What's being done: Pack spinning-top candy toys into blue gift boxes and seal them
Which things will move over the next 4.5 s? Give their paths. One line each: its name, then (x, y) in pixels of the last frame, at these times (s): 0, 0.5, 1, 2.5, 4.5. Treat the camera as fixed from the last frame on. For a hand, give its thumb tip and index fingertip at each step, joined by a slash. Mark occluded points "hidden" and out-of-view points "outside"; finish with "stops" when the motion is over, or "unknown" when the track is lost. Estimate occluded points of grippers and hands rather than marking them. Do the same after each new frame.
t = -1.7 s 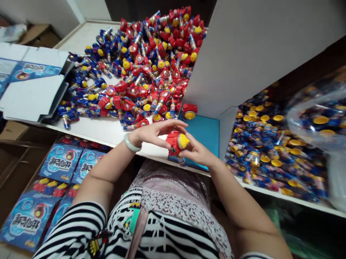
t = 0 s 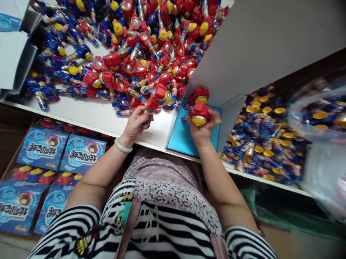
red spinning-top candy toy: (200, 115) (192, 112) stops
red spinning-top candy toy: (157, 99) (177, 111) (201, 130) (188, 129) (188, 129)
red spinning-top candy toy: (129, 112) (129, 112) (138, 111) (189, 149) (180, 148)
blue spinning-top candy toy: (122, 102) (122, 102) (122, 102) (120, 103) (213, 107)
left hand: (150, 114)/(149, 110) (162, 120)/(167, 129) (135, 113)/(133, 107) (117, 108)/(113, 104) (138, 96)/(137, 95)
right hand: (187, 118)/(206, 109) (183, 132)/(209, 108) (191, 134)/(212, 120) (183, 152)/(194, 146) (210, 111)/(216, 96)

